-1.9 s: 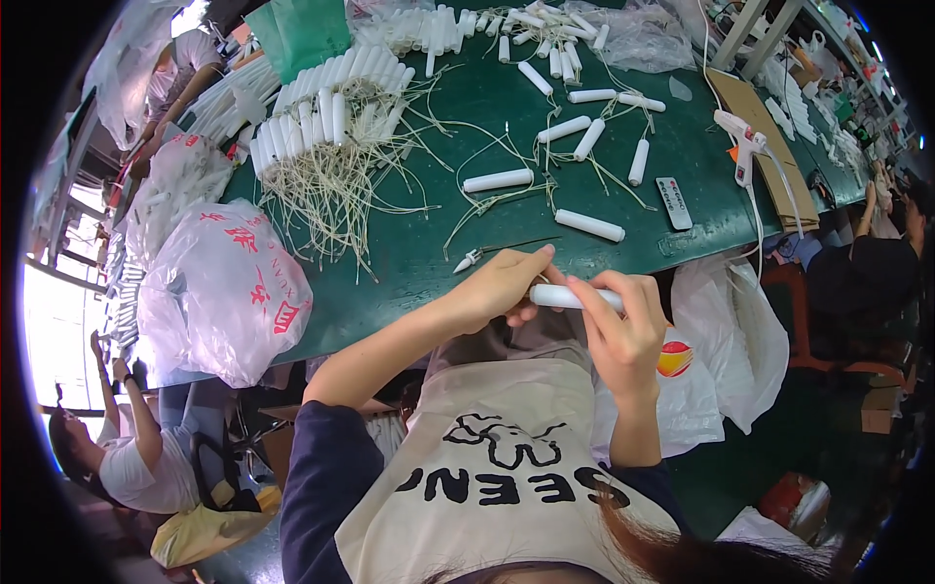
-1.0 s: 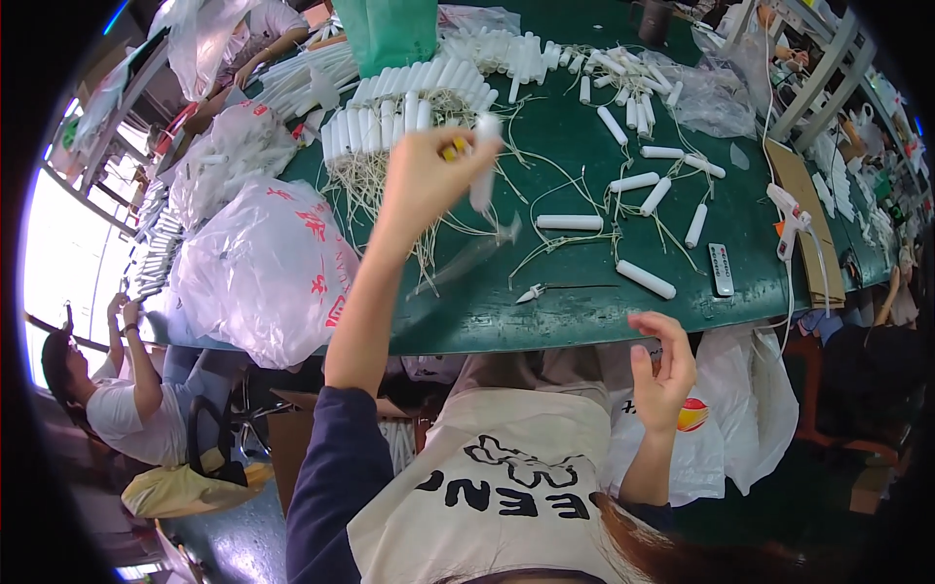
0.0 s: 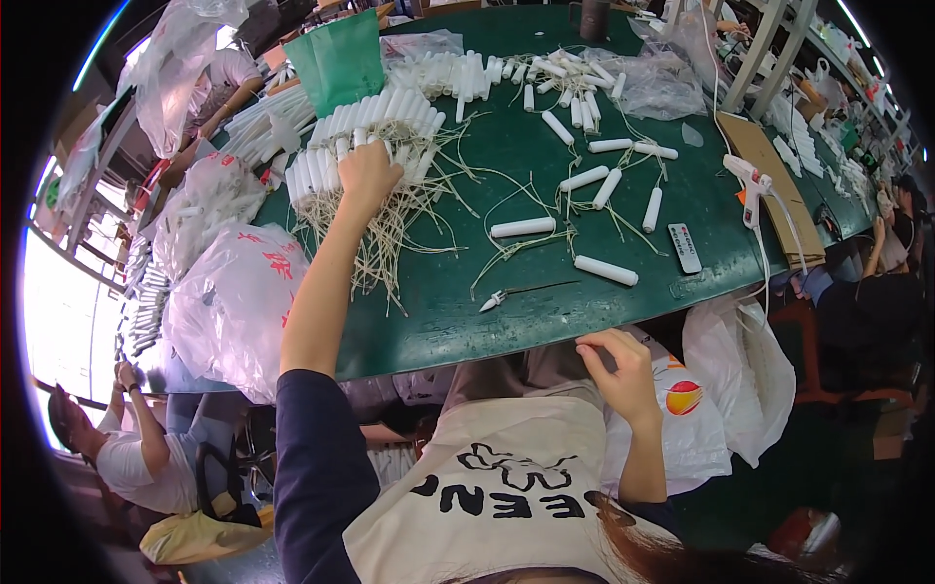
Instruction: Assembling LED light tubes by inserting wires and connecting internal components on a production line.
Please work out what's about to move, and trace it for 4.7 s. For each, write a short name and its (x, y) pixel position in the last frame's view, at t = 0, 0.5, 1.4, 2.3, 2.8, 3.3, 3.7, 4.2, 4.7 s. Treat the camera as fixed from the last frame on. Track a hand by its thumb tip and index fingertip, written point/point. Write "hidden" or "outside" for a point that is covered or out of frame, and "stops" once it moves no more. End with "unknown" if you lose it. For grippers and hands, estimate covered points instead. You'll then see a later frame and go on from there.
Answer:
white LED candle tube with string: (652, 209) (652, 209) (691, 179) (770, 353) (581, 339) (574, 336) (583, 354) (599, 323) (589, 337)
white LED candle tube with string: (609, 145) (609, 145) (618, 164) (625, 183) stops
flame-shaped LED bulb on a thin rod: (497, 299) (497, 299) (497, 299) (497, 299) hidden hidden hidden hidden (512, 342)
pair of yellow batteries: hidden hidden (462, 220) (521, 240) (559, 313) (540, 308) hidden hidden hidden
left hand: (395, 166)/(379, 163) (411, 153)/(390, 151) (489, 219)/(470, 214) (505, 225)/(520, 191) (535, 292)/(574, 254) (554, 284)/(587, 242) (569, 315)/(605, 270) (540, 288)/(536, 277) (575, 314)/(578, 307)
right hand: (586, 350)/(587, 344) (642, 286)/(643, 281) (721, 187)/(702, 180) (814, 393)/(784, 329) (570, 351)/(562, 327) (557, 352)/(559, 319) (555, 354)/(556, 323) (587, 330)/(586, 308) (574, 345)/(590, 315)

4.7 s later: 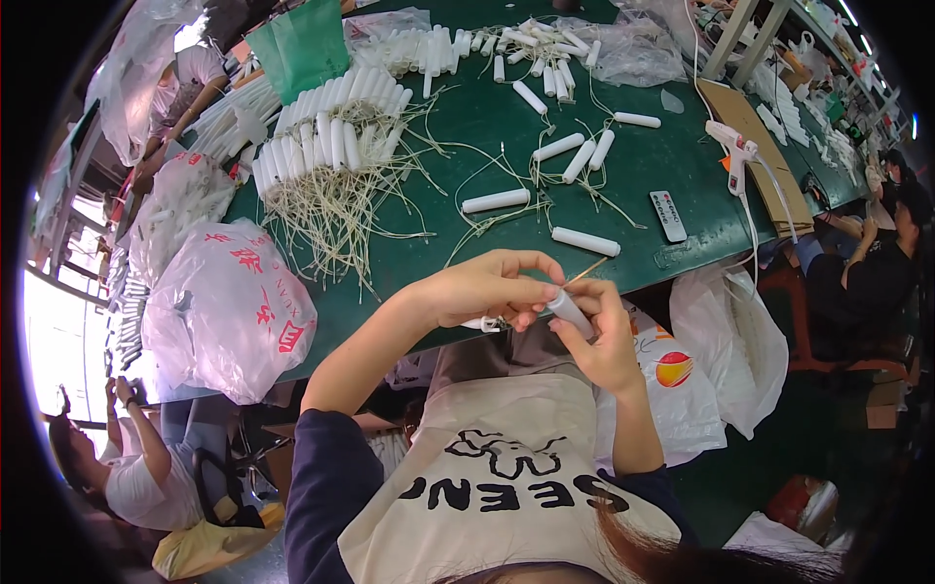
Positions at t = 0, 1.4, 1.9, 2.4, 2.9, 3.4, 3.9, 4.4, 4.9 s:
white LED candle tube with string: (571, 314) (530, 335) (519, 346) (519, 343) (512, 341) (510, 326) (564, 324) (560, 327) (568, 328)
small white remote control: (668, 216) (675, 274) (631, 325) (603, 311) (547, 260) (554, 264) stops
flame-shaped LED bulb on a thin rod: (488, 324) (452, 357) (442, 356) (443, 355) (440, 353) (432, 344) (433, 309) (435, 279) (435, 279)
left hand: (555, 290)/(558, 283) (519, 334)/(533, 340) (519, 329)/(529, 342) (517, 331)/(528, 340) (512, 325)/(523, 335) (502, 309)/(516, 320) (491, 279)/(488, 273) (537, 287)/(553, 310) (545, 293)/(543, 335)
right hand: (555, 323)/(571, 290) (668, 262)/(660, 252) (627, 311)/(630, 336) (599, 295)/(608, 321) (544, 255)/(560, 255) (542, 290)/(545, 269) (556, 341)/(558, 318) (572, 338)/(567, 312) (586, 335)/(573, 314)

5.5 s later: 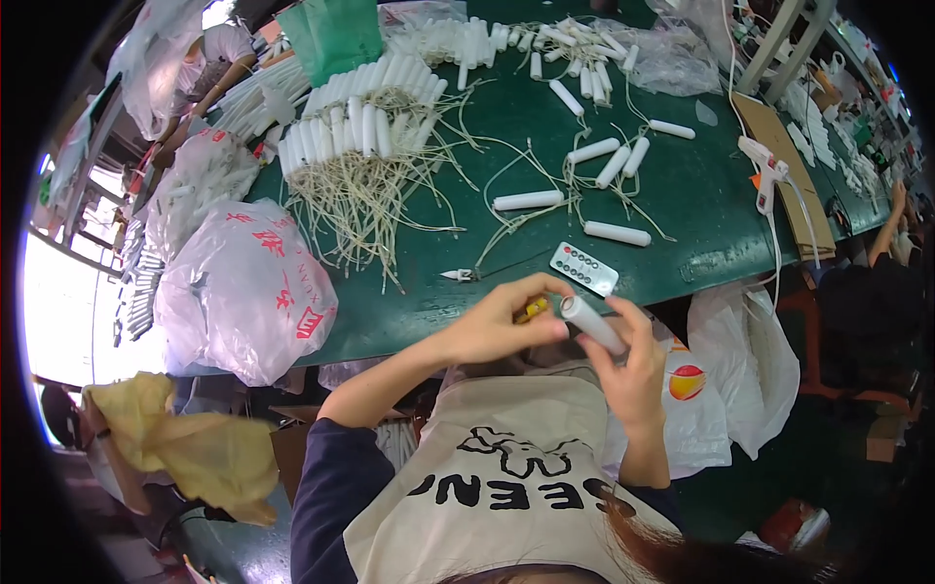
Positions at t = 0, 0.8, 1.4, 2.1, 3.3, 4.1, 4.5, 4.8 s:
white LED candle tube with string: (592, 324) (289, 107) (270, 138) (264, 136) (284, 153) stops
white LED candle tube with string: (527, 200) (527, 200) (527, 200) (527, 200) (475, 37) (484, 110) (415, 99) (418, 94)
white LED candle tube with string: (617, 234) (617, 234) (617, 234) (617, 234) (617, 234) (599, 246) (605, 243) (625, 234)
pair of yellow batteries: (535, 308) hidden hidden hidden (425, 100) (479, 144) (494, 159) (509, 174)
left hand: (562, 313)/(567, 312) (291, 88)/(291, 104) (281, 131)/(263, 148) (270, 109)/(263, 119) (485, 86)/(469, 77) (509, 134)/(490, 128) (443, 100)/(448, 108) (438, 98)/(445, 98)
right hand: (583, 341)/(605, 305) (606, 313)/(610, 303) (616, 301)/(618, 298) (608, 309)/(613, 306) (610, 274)/(617, 252) (616, 207)/(624, 191) (642, 192)/(645, 192) (657, 194)/(674, 184)

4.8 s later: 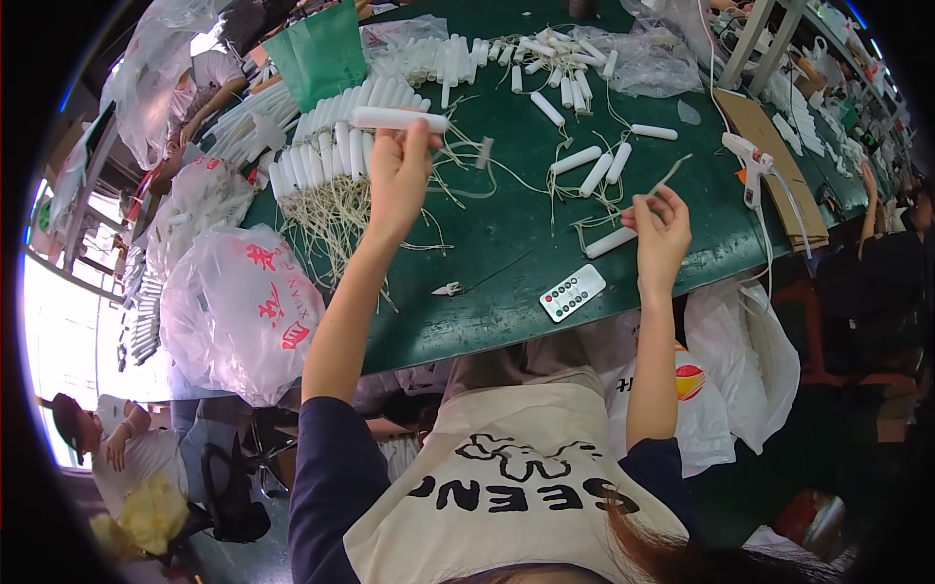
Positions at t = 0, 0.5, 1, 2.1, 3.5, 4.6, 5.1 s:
white LED candle tube with string: (399, 120) (536, 182) (590, 236) (774, 252) (784, 261) (750, 342) (570, 345)
pair of yellow batteries: (488, 193) (520, 229) (524, 264) hidden hidden (510, 355) (520, 320)
left hand: (419, 122)/(426, 121) (563, 223)/(567, 202) (573, 290)/(580, 246) (519, 301)/(510, 313) (550, 369)/(545, 372) (523, 370)/(546, 335) (518, 304)/(542, 266)
right hand: (641, 199)/(657, 189) (619, 270)/(630, 218) (593, 278)/(581, 257) (755, 256)/(740, 227) (763, 256)/(746, 237) (719, 377)/(702, 340) (580, 374)/(574, 353)

